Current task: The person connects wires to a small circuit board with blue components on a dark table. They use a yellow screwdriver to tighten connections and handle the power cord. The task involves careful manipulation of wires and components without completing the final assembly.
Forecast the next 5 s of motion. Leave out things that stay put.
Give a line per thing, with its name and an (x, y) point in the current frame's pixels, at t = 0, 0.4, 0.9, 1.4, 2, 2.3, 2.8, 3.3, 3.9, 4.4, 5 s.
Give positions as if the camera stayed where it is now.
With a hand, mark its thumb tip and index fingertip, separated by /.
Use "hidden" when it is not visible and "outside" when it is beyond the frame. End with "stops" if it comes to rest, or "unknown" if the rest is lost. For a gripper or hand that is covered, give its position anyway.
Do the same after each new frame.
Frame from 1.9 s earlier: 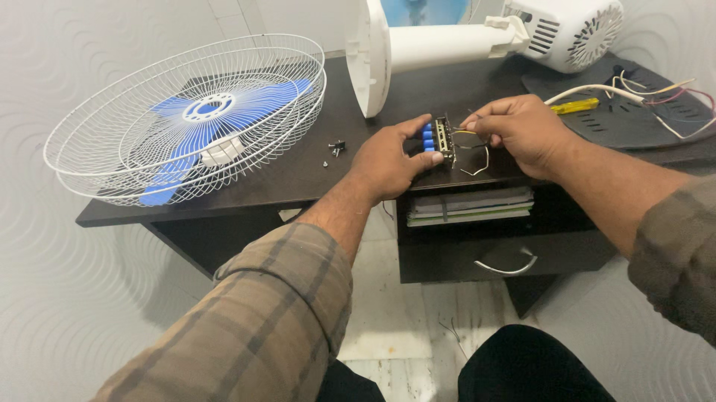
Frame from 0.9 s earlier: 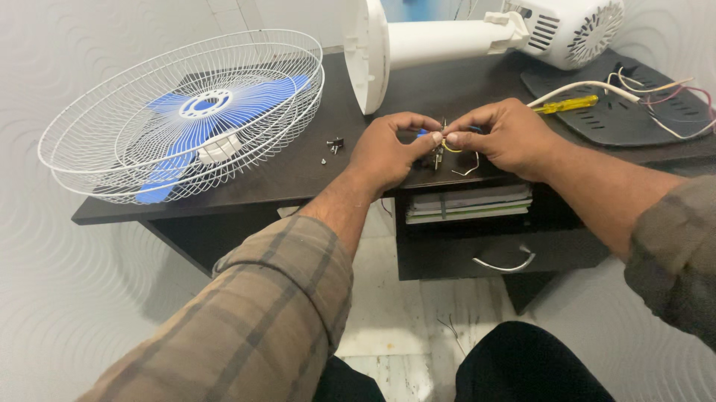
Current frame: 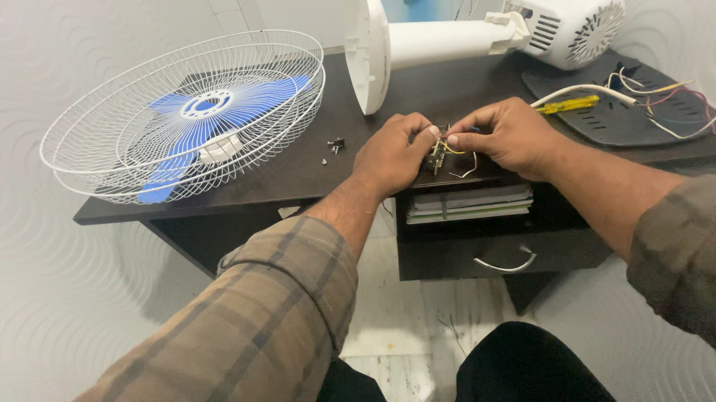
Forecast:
left hand: (435, 132)/(429, 140) (429, 129)/(428, 139) (442, 139)/(432, 141) (428, 128)/(427, 136) (424, 123)/(419, 130) (427, 136)/(423, 137) (426, 131)/(424, 135) (428, 131)/(425, 133) (425, 129)/(424, 139) (428, 144)/(420, 122) (451, 171)/(418, 121)
right hand: (451, 140)/(446, 140) (451, 140)/(446, 142) (452, 140)/(449, 141) (451, 141)/(447, 142) (454, 138)/(450, 139) (454, 139)/(449, 140) (453, 138)/(448, 140) (453, 138)/(448, 138) (451, 139)/(446, 139) (457, 130)/(455, 134) (461, 129)/(452, 130)

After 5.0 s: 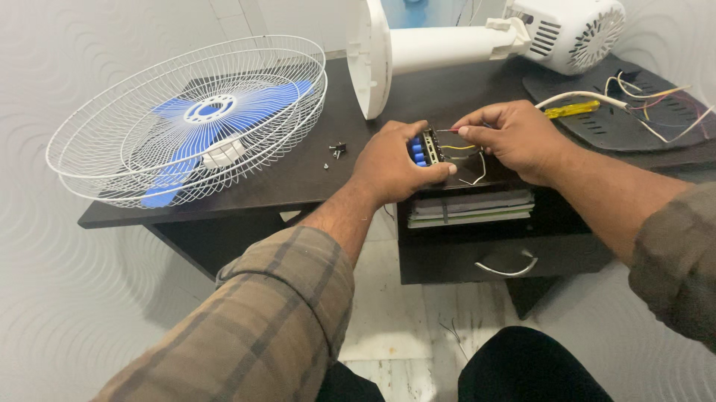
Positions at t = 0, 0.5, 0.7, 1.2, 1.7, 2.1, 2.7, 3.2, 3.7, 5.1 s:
switch circuit board with blue buttons: (426, 148) (429, 148) (427, 146) (423, 137) (429, 138) (430, 139) (433, 142) (434, 147) (439, 160) (436, 160)
left hand: (453, 174)/(420, 124) (452, 165)/(430, 134) (450, 166)/(422, 122) (434, 171)/(425, 105) (445, 172)/(431, 102) (449, 174)/(431, 104) (454, 176)/(434, 109) (454, 166)/(430, 137) (437, 144)/(443, 141) (432, 141)/(429, 145)
right hand: (463, 132)/(454, 134) (459, 131)/(456, 133) (462, 130)/(460, 134) (459, 132)/(456, 132) (459, 129)/(456, 129) (457, 131)/(453, 132) (459, 134)/(454, 138) (458, 137)/(453, 138) (453, 138)/(451, 140) (450, 143)/(451, 147)

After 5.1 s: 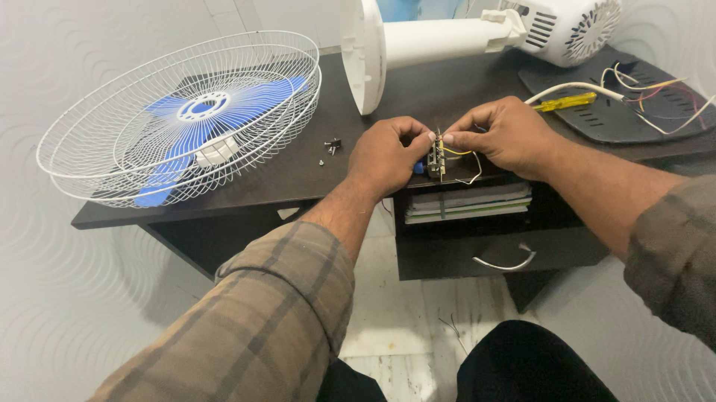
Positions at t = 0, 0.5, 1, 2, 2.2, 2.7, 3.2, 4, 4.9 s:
left hand: (430, 138)/(427, 142) (433, 140)/(421, 131) (438, 141)/(434, 132) (427, 134)/(423, 140) (426, 135)/(423, 146) (420, 138)/(425, 130) (431, 141)/(429, 141) (412, 125)/(408, 129) (427, 135)/(423, 142)

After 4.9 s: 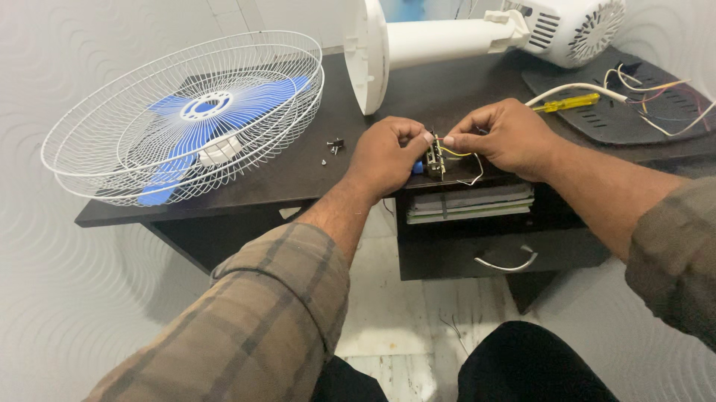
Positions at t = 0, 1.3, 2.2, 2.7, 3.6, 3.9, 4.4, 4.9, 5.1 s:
switch circuit board with blue buttons: (433, 157) (438, 162) (445, 147) (446, 146) (447, 146) (440, 145) (425, 139) stops
white cable with colored wires: (574, 86) (574, 88) (566, 80) (561, 79) (569, 78) (571, 80) (575, 87) (572, 79) (571, 80)
left hand: (429, 136)/(425, 143) (441, 143)/(437, 134) (461, 180)/(438, 124) (444, 167)/(438, 125) (445, 162)/(437, 126) (437, 164)/(432, 122) (425, 156)/(421, 120) (418, 152)/(417, 122) (430, 145)/(428, 130)
right hand: (449, 143)/(449, 147) (450, 139)/(445, 140) (457, 131)/(458, 143) (461, 132)/(458, 140) (463, 135)/(461, 142) (463, 138)/(455, 122) (481, 120)/(479, 107) (467, 129)/(462, 121) (461, 133)/(456, 125)

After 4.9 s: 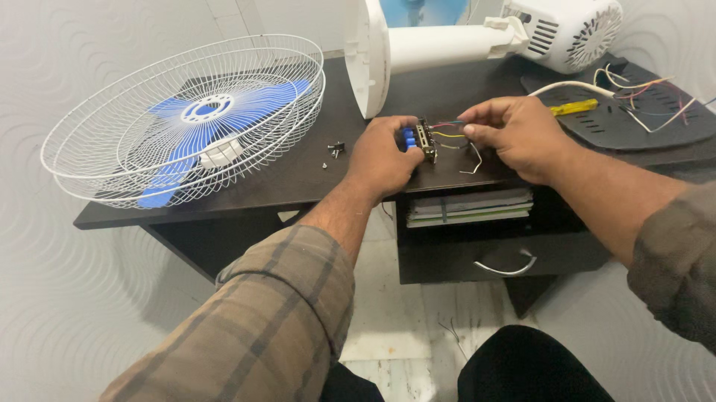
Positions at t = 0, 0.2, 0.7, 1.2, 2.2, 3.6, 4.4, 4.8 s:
switch circuit board with blue buttons: (420, 140) (420, 142) (416, 143) (416, 137) (425, 141) (422, 151) (427, 154) (426, 157)
left hand: (416, 154)/(415, 124) (428, 147)/(426, 133) (431, 140)/(429, 141) (442, 148)/(412, 124) (445, 167)/(428, 117) (436, 138)/(433, 135) (425, 125)/(423, 133) (430, 136)/(425, 140)
right hand: (465, 131)/(460, 123) (459, 135)/(454, 128) (453, 140)/(447, 134) (463, 129)/(456, 124) (462, 130)/(457, 131) (456, 134)/(450, 134) (451, 141)/(447, 140) (450, 143)/(442, 139)

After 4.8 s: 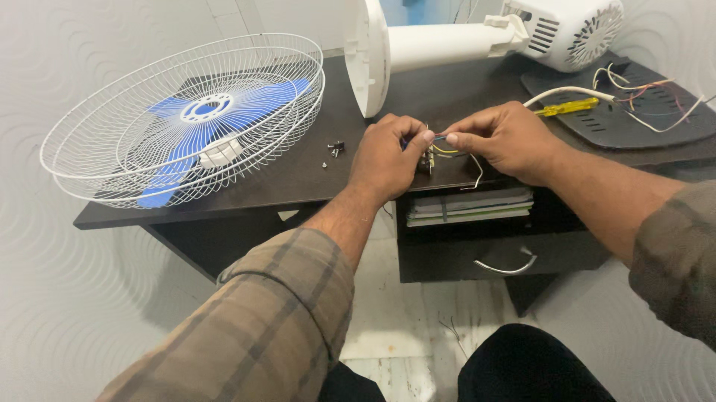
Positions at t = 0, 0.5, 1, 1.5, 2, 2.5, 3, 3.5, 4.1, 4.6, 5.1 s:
switch circuit board with blue buttons: (426, 156) (425, 159) (423, 158) (424, 159) (425, 158) (416, 142) (421, 136) (429, 141) (431, 141) (428, 144) (421, 153)
left hand: (431, 134)/(425, 139) (426, 127)/(424, 135) (424, 128)/(423, 137) (424, 124)/(422, 126) (437, 134)/(437, 131) (442, 161)/(403, 108) (434, 170)/(422, 106) (438, 173)/(434, 117) (437, 177)/(432, 117) (444, 173)/(428, 121) (435, 141)/(434, 134)
right hand: (451, 142)/(443, 138) (442, 140)/(441, 138) (435, 140)/(436, 136) (442, 134)/(442, 143) (443, 136)/(441, 147) (463, 118)/(459, 119) (460, 121)/(452, 122) (458, 127)/(457, 128) (458, 131)/(456, 134) (456, 129)/(455, 130) (450, 140)/(445, 141)

